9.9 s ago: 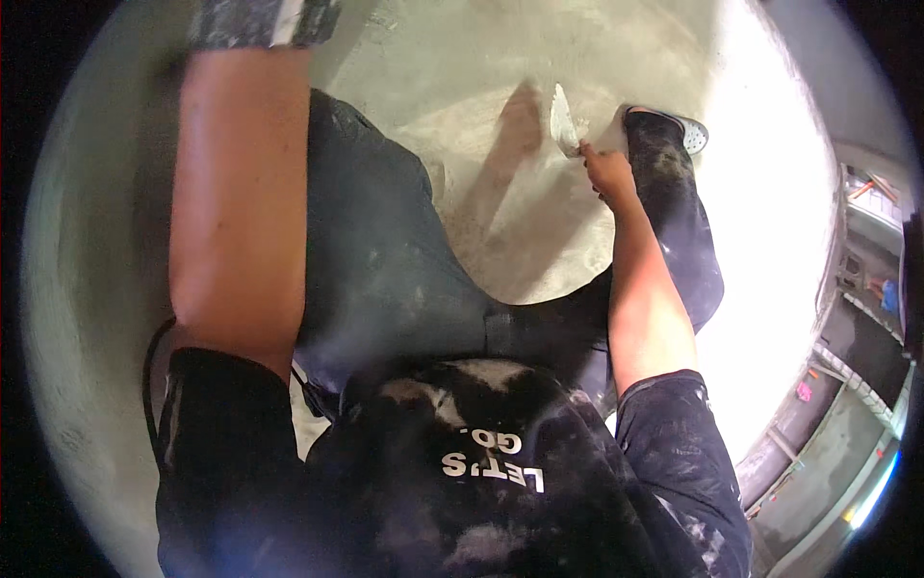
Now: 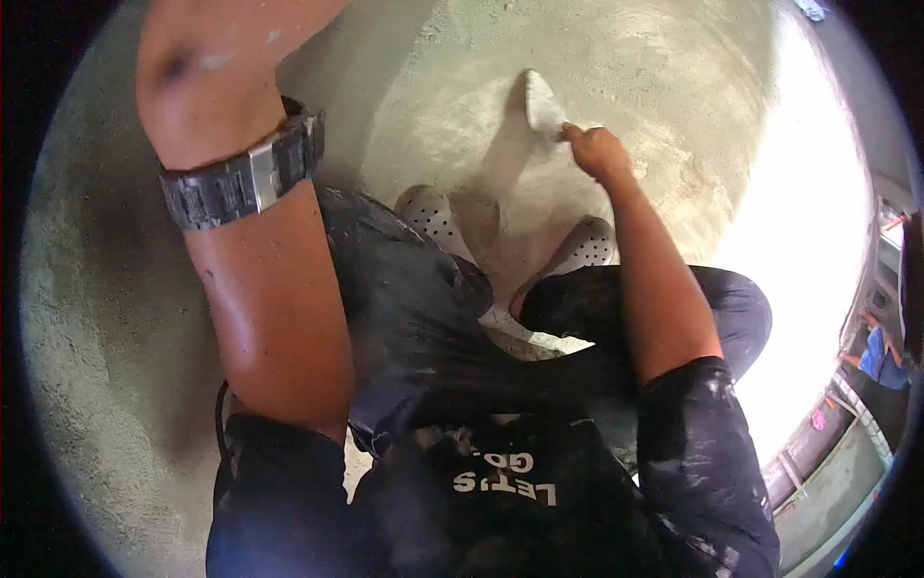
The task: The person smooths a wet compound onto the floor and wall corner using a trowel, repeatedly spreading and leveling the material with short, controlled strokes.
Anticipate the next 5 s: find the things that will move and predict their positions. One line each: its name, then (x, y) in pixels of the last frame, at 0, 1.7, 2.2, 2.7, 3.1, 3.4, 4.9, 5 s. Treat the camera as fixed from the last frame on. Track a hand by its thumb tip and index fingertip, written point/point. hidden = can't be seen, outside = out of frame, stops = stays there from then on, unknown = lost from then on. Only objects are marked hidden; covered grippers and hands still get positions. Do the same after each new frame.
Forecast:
pointed metal trowel: (543, 107) (814, 25) (817, 30) (813, 21) (810, 20) stops
right hand: (566, 128)/(575, 144) (815, 75)/(796, 108) (815, 80)/(797, 118) (811, 76)/(794, 113) stops

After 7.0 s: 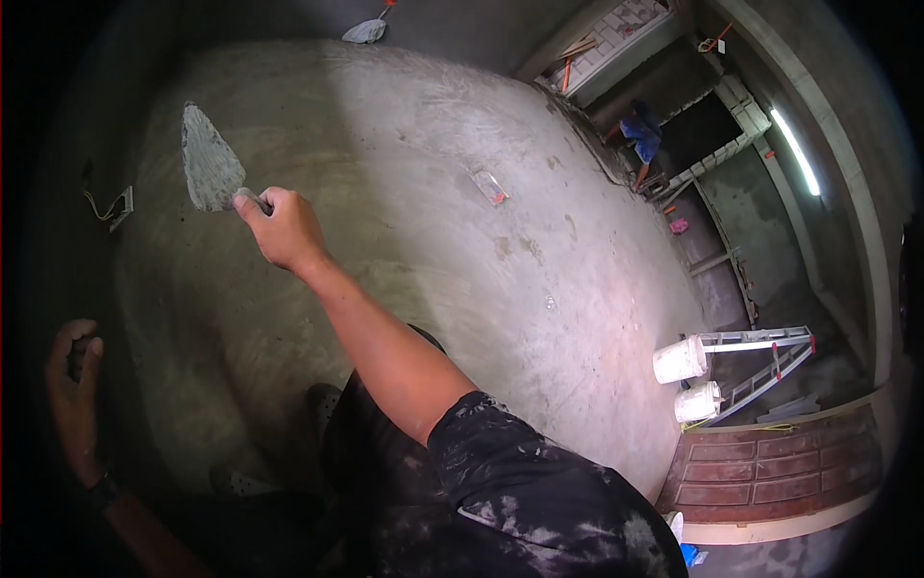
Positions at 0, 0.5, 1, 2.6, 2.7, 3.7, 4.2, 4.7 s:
pointed metal trowel: (211, 166) (210, 167) (210, 169) (179, 392) (183, 395) (193, 437) (191, 450) (190, 444)
right hand: (239, 197)/(267, 225) (238, 198)/(266, 224) (238, 199)/(265, 225) (195, 400)/(219, 407) (197, 403)/(223, 411) (219, 446)/(228, 439) (214, 465)/(230, 460) (223, 470)/(230, 457)

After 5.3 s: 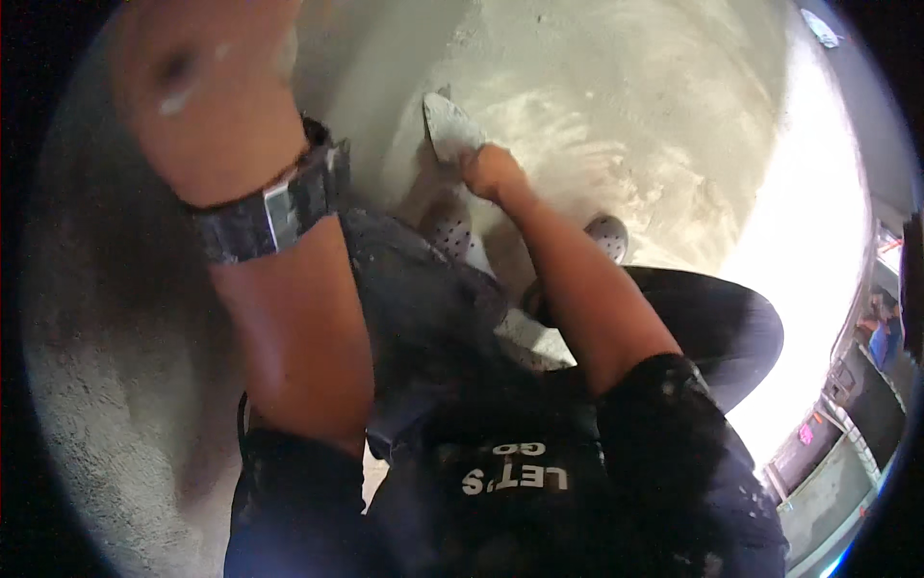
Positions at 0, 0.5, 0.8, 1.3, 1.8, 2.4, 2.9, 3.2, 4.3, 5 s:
pointed metal trowel: (452, 131) (516, 91) (471, 127) (478, 108) (491, 88) (479, 96) (465, 115) (465, 106) (527, 84) (573, 76)
left hand: outside outside outside outside outside outside outside outside outside (716, 340)/(687, 297)
right hand: (459, 160)/(476, 170) (512, 121)/(523, 143) (496, 150)/(511, 162) (513, 130)/(523, 131) (524, 103)/(538, 107) (510, 99)/(528, 103) (504, 111)/(524, 105) (498, 117)/(520, 114) (554, 101)/(573, 102) (556, 106)/(562, 120)

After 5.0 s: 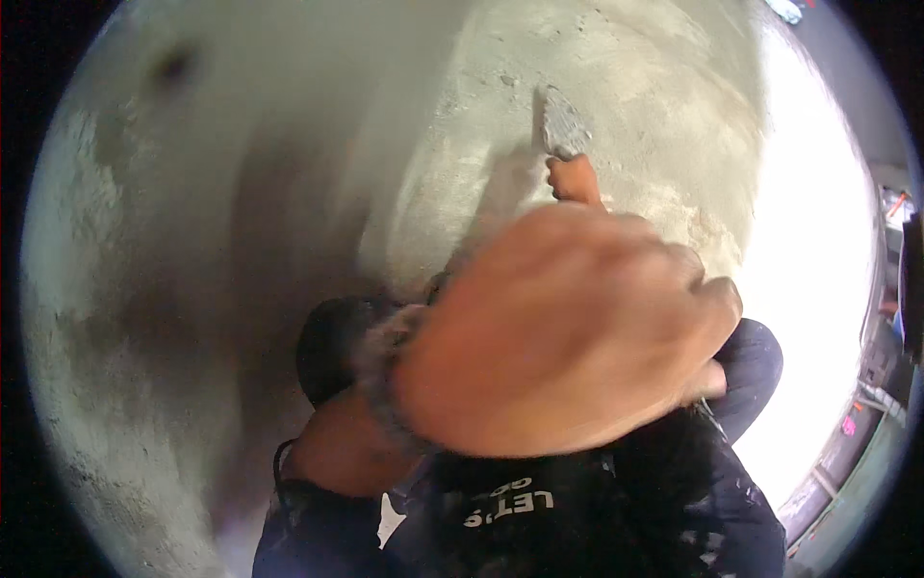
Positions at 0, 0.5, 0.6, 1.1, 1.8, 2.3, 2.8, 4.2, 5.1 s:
pointed metal trowel: (563, 126) (531, 138) (519, 132) (508, 142) (479, 164) (543, 143) (499, 167) (503, 140) (486, 159)
left hand: (686, 378)/(654, 343) (687, 319)/(665, 306) (682, 311)/(662, 297) (687, 285)/(678, 264) (685, 284)/(678, 254) (667, 285)/(662, 259) (676, 272)/(668, 259) (678, 265)/(663, 255) (681, 249)/(666, 243)
right hand: (550, 159)/(558, 170) (522, 163)/(539, 183) (507, 166)/(516, 178) (500, 179)/(511, 188) (495, 194)/(511, 199) (538, 174)/(548, 185) (518, 193)/(534, 199) (516, 164)/(536, 174) (504, 184)/(521, 182)

